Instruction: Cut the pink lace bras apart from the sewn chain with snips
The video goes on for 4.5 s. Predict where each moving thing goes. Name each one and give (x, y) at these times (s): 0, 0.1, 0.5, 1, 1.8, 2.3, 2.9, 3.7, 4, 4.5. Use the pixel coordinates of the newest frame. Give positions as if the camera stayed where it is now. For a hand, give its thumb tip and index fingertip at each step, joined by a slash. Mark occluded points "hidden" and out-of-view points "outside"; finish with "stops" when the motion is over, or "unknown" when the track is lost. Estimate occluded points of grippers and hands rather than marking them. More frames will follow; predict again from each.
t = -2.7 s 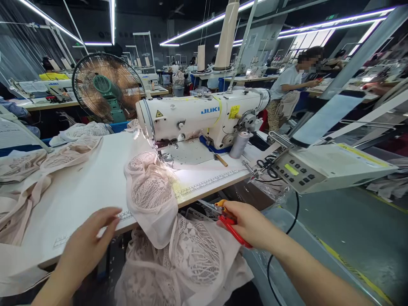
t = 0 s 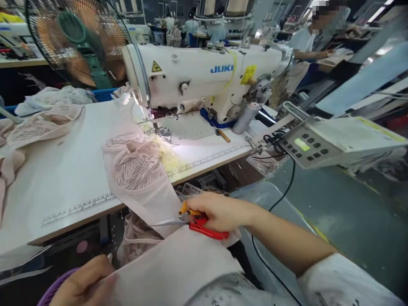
red and yellow handled scissors: (190, 220) (186, 214) (177, 231) (178, 217) (215, 243) (204, 254) (196, 238) (234, 202) (183, 255) (200, 248)
pink lace bra: (172, 268) (172, 256) (191, 248) (195, 249) (183, 255) (179, 264) (189, 270) (190, 254) (183, 279) (168, 283)
right hand: (196, 228)/(203, 220) (189, 220)/(197, 214) (190, 235)/(194, 225) (189, 228)/(193, 219) (222, 261)/(222, 247) (207, 268)/(211, 261) (194, 261)/(200, 245) (225, 206)/(237, 212) (199, 256)/(192, 251) (206, 253)/(207, 246)

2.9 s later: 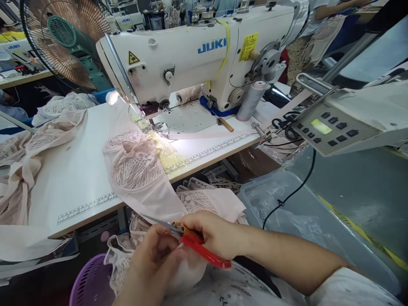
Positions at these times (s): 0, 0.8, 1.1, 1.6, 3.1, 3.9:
red and yellow handled scissors: (187, 237) (230, 198) (176, 253) (193, 247) (210, 221) (214, 233)
pink lace bra: (182, 268) (184, 251) (176, 275) (161, 278) (183, 256) (179, 260)
left hand: (181, 245)/(175, 237) (159, 251)/(165, 256) (168, 257)/(172, 260) (129, 266)/(134, 258) (183, 223)/(181, 233) (180, 223)/(179, 231)
right hand: (183, 261)/(191, 244) (221, 203)/(233, 209) (193, 254)/(185, 249) (200, 251)/(199, 245) (207, 246)/(218, 222) (212, 261)/(223, 236)

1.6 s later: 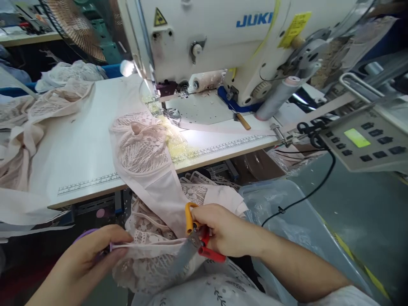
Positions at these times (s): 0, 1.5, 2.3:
red and yellow handled scissors: (194, 239) (216, 216) (216, 229)
pink lace bra: (159, 263) (184, 247) (179, 250)
left hand: (127, 247)/(133, 240) (188, 214)/(184, 224) (185, 214)/(181, 221)
right hand: (201, 244)/(202, 239) (211, 241)/(224, 219) (211, 255)/(226, 233)

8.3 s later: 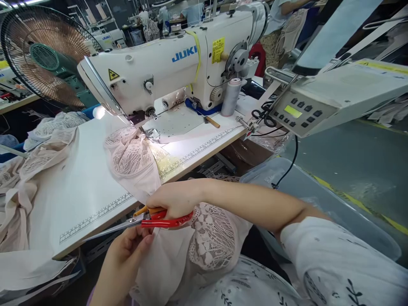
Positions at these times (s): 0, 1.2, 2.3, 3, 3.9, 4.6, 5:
red and yellow handled scissors: (147, 220) (198, 248) (203, 235) (223, 197) (201, 233) (211, 216) (172, 212)
pink lace bra: (182, 251) (167, 270) (199, 278) (191, 252) (174, 275) (188, 275) (188, 273)
left hand: (153, 233)/(148, 243) (148, 236)/(154, 240) (188, 257)/(186, 246) (168, 253)/(177, 249) (134, 269)/(131, 260) (162, 243)/(149, 224) (164, 237)/(156, 220)
right hand: (162, 223)/(165, 214) (207, 262)/(214, 253) (200, 252)/(205, 249) (208, 205)/(213, 202) (201, 242)/(208, 233) (191, 237)/(199, 223) (154, 251)/(168, 223)

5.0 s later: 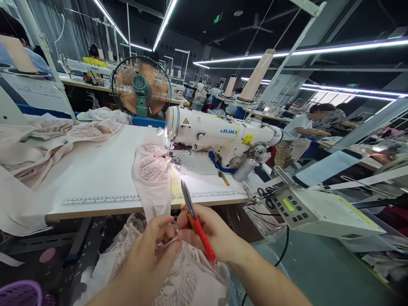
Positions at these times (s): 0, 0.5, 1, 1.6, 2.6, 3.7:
red and yellow handled scissors: (194, 221) (192, 234) (184, 260) (175, 296) (182, 248) (180, 251)
pink lace bra: (188, 276) (170, 276) (159, 273) (149, 293) (150, 265) (149, 266)
left hand: (172, 241)/(173, 223) (160, 234)/(158, 235) (152, 227)/(143, 224) (152, 244)/(145, 250) (160, 231)/(157, 241) (160, 233)/(152, 242)
right hand: (174, 241)/(185, 229) (177, 270)/(182, 238) (179, 280)/(195, 261) outside/(190, 293) (173, 280)/(192, 253) (172, 264)/(189, 260)

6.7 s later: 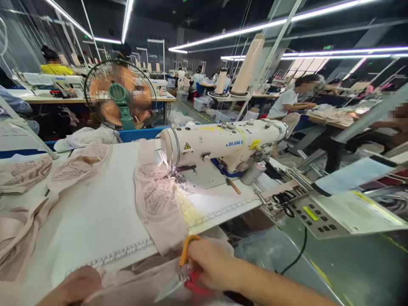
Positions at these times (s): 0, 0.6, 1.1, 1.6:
red and yellow handled scissors: (185, 276) (215, 235) (204, 205) (158, 211)
pink lace bra: (143, 289) (158, 268) (143, 228) (133, 243)
right hand: (192, 272)/(190, 266) (213, 247)/(223, 236) (209, 206)/(209, 206) (166, 215)/(169, 209)

